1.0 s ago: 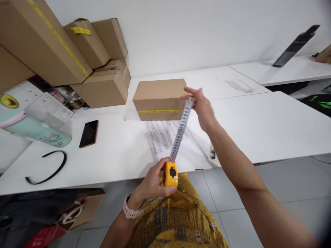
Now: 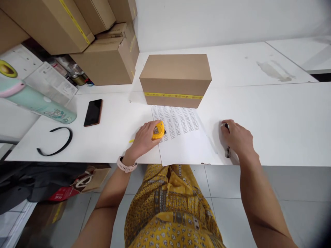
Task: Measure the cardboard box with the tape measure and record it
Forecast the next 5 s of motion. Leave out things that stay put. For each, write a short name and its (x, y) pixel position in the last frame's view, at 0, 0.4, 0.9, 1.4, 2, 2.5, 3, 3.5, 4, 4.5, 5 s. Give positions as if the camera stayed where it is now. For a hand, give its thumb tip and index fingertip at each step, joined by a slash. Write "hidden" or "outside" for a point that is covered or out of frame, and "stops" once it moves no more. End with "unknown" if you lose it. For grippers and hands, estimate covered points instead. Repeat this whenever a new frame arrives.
black and clear pen: (227, 141) (226, 156) (200, 132) (200, 132) (201, 131) (201, 131) (203, 131) stops
left hand: (158, 136)/(160, 122) (186, 173)/(186, 149) (184, 163)/(185, 152) stops
right hand: (224, 126)/(223, 123) (209, 139)/(208, 128) (179, 134)/(181, 134) (180, 134)/(186, 139) (181, 134)/(186, 139) stops

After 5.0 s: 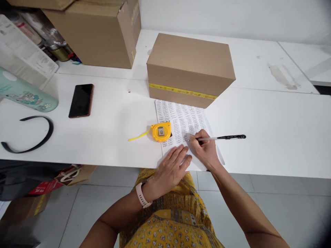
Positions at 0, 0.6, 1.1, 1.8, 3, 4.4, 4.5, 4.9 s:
yellow tape measure: (161, 132) (161, 132) (161, 132) (163, 129) (132, 40) (139, 45) (139, 44) (143, 64)
black and clear pen: (218, 138) (219, 138) (227, 139) (239, 149) stops
left hand: (187, 168)/(189, 157) (188, 169)/(190, 157) (188, 169)/(190, 157) (167, 140)/(165, 123) (138, 20)/(137, 29) (143, 19)/(144, 32) (143, 15)/(143, 30) (155, 54)/(161, 59)
right hand: (191, 137)/(196, 143) (192, 137)/(196, 142) (198, 133)/(201, 139) (247, 134)/(245, 123) (229, 57)/(231, 62) (223, 58)/(221, 66) (222, 59)/(224, 67) (264, 9)/(257, 25)

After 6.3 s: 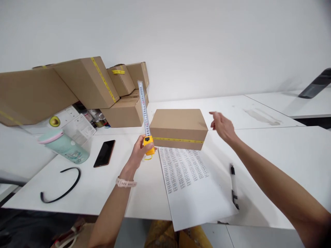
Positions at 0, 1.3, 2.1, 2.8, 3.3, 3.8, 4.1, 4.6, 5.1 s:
cardboard box with yellow tape: (178, 129) (179, 131) (179, 132) (179, 132) (180, 139) (181, 136) stops
yellow tape measure: (149, 145) (187, 209) (185, 204) (186, 213) (189, 222) outside (192, 237) (172, 180) (167, 181)
black and clear pen: (234, 185) (234, 185) (234, 185) (234, 185) (234, 185) (234, 185) (234, 185) (240, 188) (245, 208)
left hand: (155, 144)/(151, 139) (197, 211)/(187, 193) (196, 209)/(187, 190) (200, 235)/(190, 199) outside/(194, 210) outside/(203, 232) outside/(185, 201) (173, 186)/(173, 171) (212, 237)/(206, 199)
right hand: (213, 112)/(207, 114) (196, 114)/(185, 108) (194, 114)/(182, 111) (195, 114)/(186, 108) (192, 149)/(190, 138) (286, 154)/(267, 157) (207, 211)/(198, 209) (232, 175)/(233, 170) (219, 189)/(221, 189)

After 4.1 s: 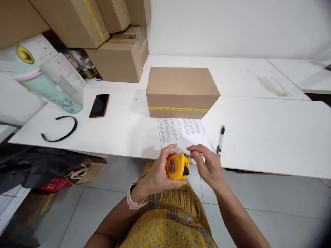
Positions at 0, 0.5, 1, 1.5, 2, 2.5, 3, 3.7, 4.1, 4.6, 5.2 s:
yellow tape measure: (177, 167) (166, 133) (161, 133) stops
black and clear pen: (221, 141) (224, 143) (228, 148) (212, 134) (211, 135) (210, 135) (211, 135) stops
left hand: (186, 185)/(175, 146) (166, 138)/(168, 125) (191, 171)/(193, 148) (190, 162)/(190, 150) stops
right hand: (194, 152)/(187, 150) (221, 133)/(223, 131) (209, 138)/(210, 139) (188, 132)/(191, 135) (189, 134)/(195, 140) (189, 135)/(194, 141) (190, 133)/(195, 140) stops

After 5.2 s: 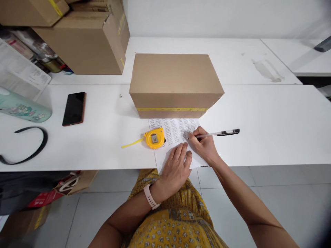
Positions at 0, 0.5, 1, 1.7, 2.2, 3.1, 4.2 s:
yellow tape measure: (155, 138) (155, 138) (155, 138) (155, 138) (155, 138) (162, 141) (109, 66)
black and clear pen: (214, 134) (213, 134) (213, 134) (215, 134) (214, 134) (240, 148) (240, 148)
left hand: (189, 166)/(189, 152) (190, 167)/(189, 152) (190, 166)/(189, 152) (190, 167)/(189, 152) (189, 166)/(189, 152) (167, 148)/(161, 132) (108, 53)/(116, 62)
right hand: (188, 134)/(195, 139) (188, 135)/(195, 140) (189, 135)/(196, 140) (190, 134)/(197, 139) (190, 134)/(196, 139) (229, 129)/(224, 125) (210, 68)/(213, 75)

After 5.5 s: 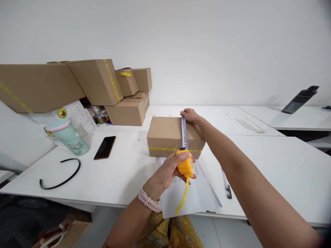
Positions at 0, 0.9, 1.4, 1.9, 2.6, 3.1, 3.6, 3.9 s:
cardboard box with yellow tape: (176, 137) (176, 137) (183, 133) (182, 133) (182, 132) (181, 133) (173, 139) (175, 140)
yellow tape measure: (185, 163) (147, 154) (152, 139) (183, 188) (193, 195) (190, 213) (189, 216) (191, 223)
left hand: (192, 154)/(193, 158) (152, 152)/(148, 147) (162, 137)/(154, 132) (193, 191)/(184, 177) (205, 207)/(194, 186) (203, 240)/(194, 200) (200, 241)/(193, 206) outside/(197, 212)
right hand: (180, 114)/(183, 118) (210, 127)/(201, 128) (201, 116)/(198, 118) (199, 116)/(192, 114) (197, 116)/(187, 114) (187, 123)/(190, 117) (193, 139)/(190, 135) (237, 127)/(226, 130)

